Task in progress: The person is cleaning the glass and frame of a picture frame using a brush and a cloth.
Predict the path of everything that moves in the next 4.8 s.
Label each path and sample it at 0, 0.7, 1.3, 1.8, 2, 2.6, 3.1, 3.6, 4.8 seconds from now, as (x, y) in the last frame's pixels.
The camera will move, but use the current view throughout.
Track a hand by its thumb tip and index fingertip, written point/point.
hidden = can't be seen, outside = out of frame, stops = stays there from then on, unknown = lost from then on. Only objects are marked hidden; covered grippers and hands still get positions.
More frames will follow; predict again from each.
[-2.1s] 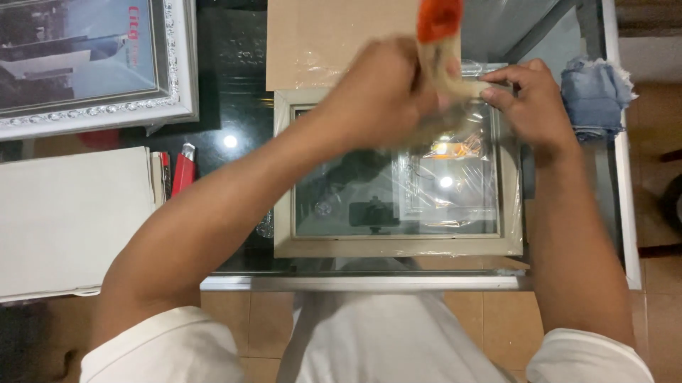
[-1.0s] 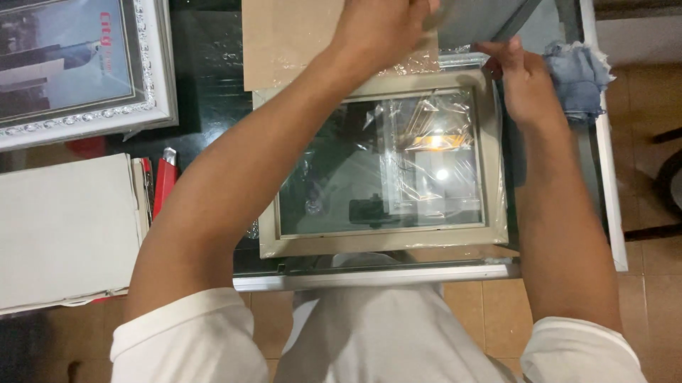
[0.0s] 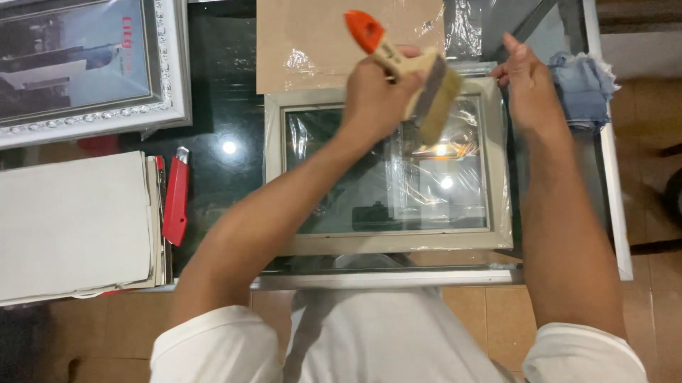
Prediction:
wide paintbrush with orange-tipped handle: (407, 70) (341, 105) (312, 214) (321, 251) (346, 128) (366, 125) (395, 158) (425, 222) (571, 271)
left hand: (414, 80)/(418, 57) (319, 103)/(321, 100) (283, 79)/(281, 82) (296, 88)/(284, 90) (297, 89)/(285, 91) (298, 93)/(287, 96) (299, 93)/(287, 95) (303, 100)/(285, 93) (305, 97)/(286, 93)
right hand: (522, 49)/(504, 37) (347, 134)/(336, 128) (319, 233)/(294, 211) (333, 269)/(306, 251) (340, 139)/(321, 114) (359, 133)/(339, 110) (386, 168)/(359, 149) (415, 246)/(392, 234) (544, 274)/(531, 229)

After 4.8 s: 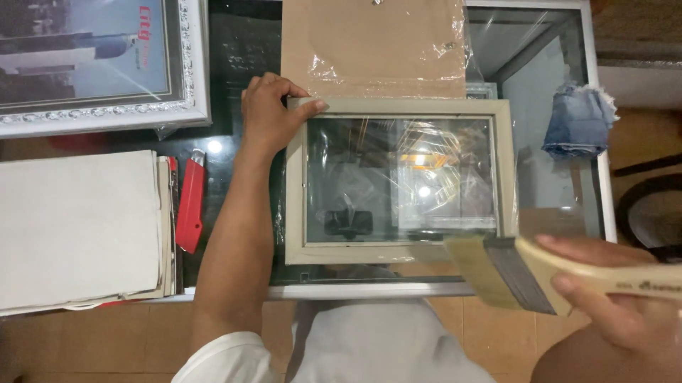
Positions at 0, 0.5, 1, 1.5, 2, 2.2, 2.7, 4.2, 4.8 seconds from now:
wide paintbrush with orange-tipped handle: (586, 279) (432, 237) (399, 197) (604, 181) (417, 114) (586, 110) (318, 109) (383, 158) (528, 174)
left hand: (323, 107)/(303, 101) (318, 107)/(308, 102) (302, 97)/(299, 83) (307, 99)/(302, 90) (299, 90)/(296, 85) (301, 93)/(296, 87) (261, 73)/(256, 60) (320, 116)/(312, 99) (317, 117)/(309, 101)
right hand: (560, 282)/(548, 240) (407, 241)/(400, 222) (378, 206)/(373, 171) (597, 174)/(594, 157) (397, 121)/(392, 98) (571, 108)/(572, 97) (304, 118)/(305, 127) (387, 169)/(390, 159) (513, 172)/(512, 167)

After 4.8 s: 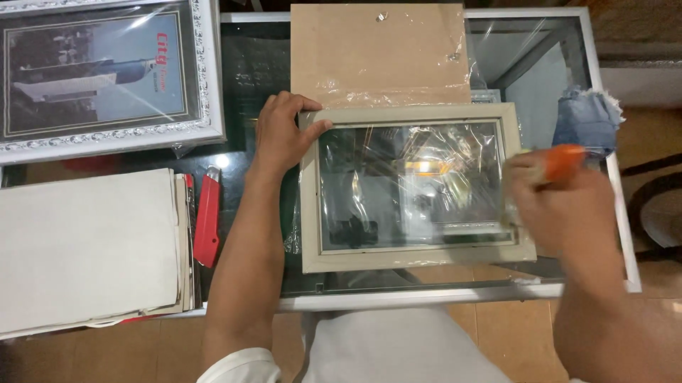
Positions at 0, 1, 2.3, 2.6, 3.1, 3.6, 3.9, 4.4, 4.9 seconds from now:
wide paintbrush with orange-tipped handle: (536, 178) (430, 176) (406, 135) (415, 255) (436, 190) (479, 147) (560, 267) (571, 254) (386, 231)
left hand: (325, 127)/(316, 111) (296, 97)/(298, 84) (329, 123)/(318, 110) (327, 123)/(316, 111) (325, 124)/(314, 111) (325, 124)/(314, 111) (324, 124)/(314, 111) (325, 124)/(314, 112) (330, 122)/(318, 110)
right hand: (522, 175)/(520, 171) (423, 190)/(415, 155) (406, 148)/(385, 125) (414, 267)/(391, 254) (439, 202)/(421, 185) (474, 157)/(464, 143) (553, 281)/(521, 272) (562, 271)/(537, 253) (373, 242)/(372, 216)

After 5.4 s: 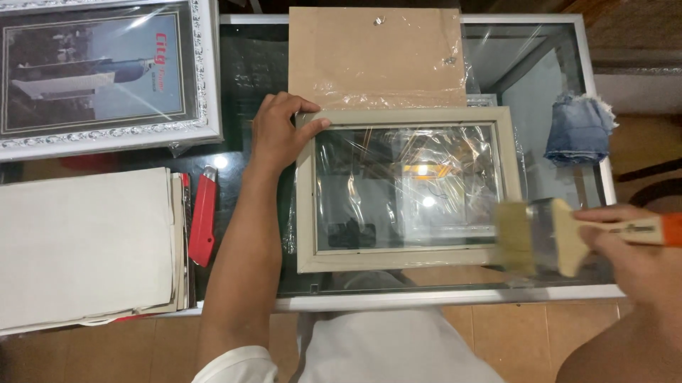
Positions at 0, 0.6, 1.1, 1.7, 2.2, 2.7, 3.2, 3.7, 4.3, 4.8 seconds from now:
wide paintbrush with orange-tipped handle: (591, 233) (439, 186) (418, 150) (596, 93) (572, 245) (454, 129) (450, 146) (422, 263) (399, 279) (424, 199)
left hand: (325, 127)/(315, 113) (315, 116)/(310, 103) (292, 101)/(301, 87) (322, 125)/(314, 109) (323, 123)/(313, 109) (325, 124)/(314, 111) (308, 111)/(309, 100) (297, 107)/(302, 93) (312, 106)/(303, 90) (315, 108)/(309, 107)
right hand: (593, 232)/(586, 213) (430, 191)/(428, 171) (392, 155)/(397, 135) (605, 77)/(619, 75) (565, 230)/(579, 249) (446, 129)/(457, 120) (438, 151)/(447, 131) (414, 262)/(414, 268) (393, 298)/(381, 285) (432, 217)/(431, 202)

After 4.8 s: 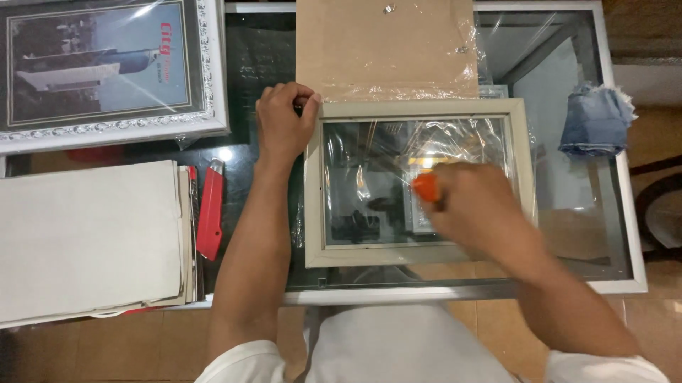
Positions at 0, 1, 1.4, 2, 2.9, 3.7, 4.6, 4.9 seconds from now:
wide paintbrush with orange-tipped handle: (428, 194) (344, 173) (547, 124) (539, 107) (522, 118) (590, 152) (593, 123) (560, 183)
left hand: (318, 101)/(312, 100) (314, 97)/(306, 94) (305, 97)/(306, 95) (309, 96)/(307, 96) (315, 101)/(307, 103) (319, 100)/(311, 105) (323, 107)/(310, 109) (327, 109)/(308, 109)
right hand: (437, 212)/(435, 197) (326, 174)/(334, 182) (541, 121)/(544, 124) (539, 94)/(534, 100) (518, 113)/(508, 113) (582, 149)/(572, 149) (593, 122)/(612, 109) (571, 177)/(577, 188)

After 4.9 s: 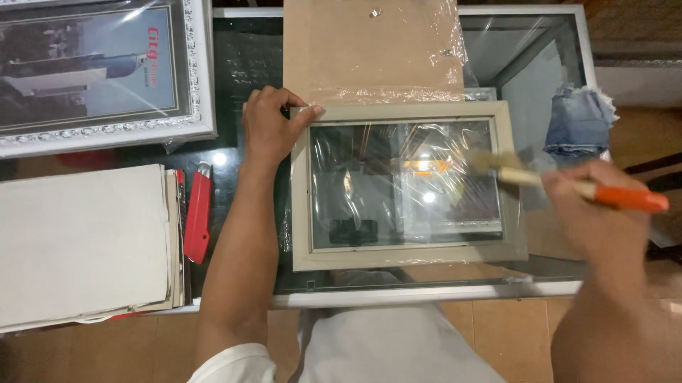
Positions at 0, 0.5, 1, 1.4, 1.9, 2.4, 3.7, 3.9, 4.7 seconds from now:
wide paintbrush with orange-tipped handle: (549, 182) (449, 109) (446, 174) (411, 246) (367, 159) (318, 117) (349, 190) (495, 172) (528, 103)
left hand: (319, 112)/(300, 112) (318, 113)/(302, 112) (318, 112)/(302, 114) (320, 112)/(304, 115) (301, 106)/(293, 96) (259, 85)/(265, 74) (303, 104)/(295, 92) stops
right hand: (560, 176)/(565, 186) (442, 112)/(452, 99) (445, 173)/(445, 172) (396, 253)/(399, 245) (349, 168)/(365, 151) (309, 132)/(325, 109) (350, 202)/(336, 186) (493, 179)/(480, 163) (521, 98)/(519, 99)

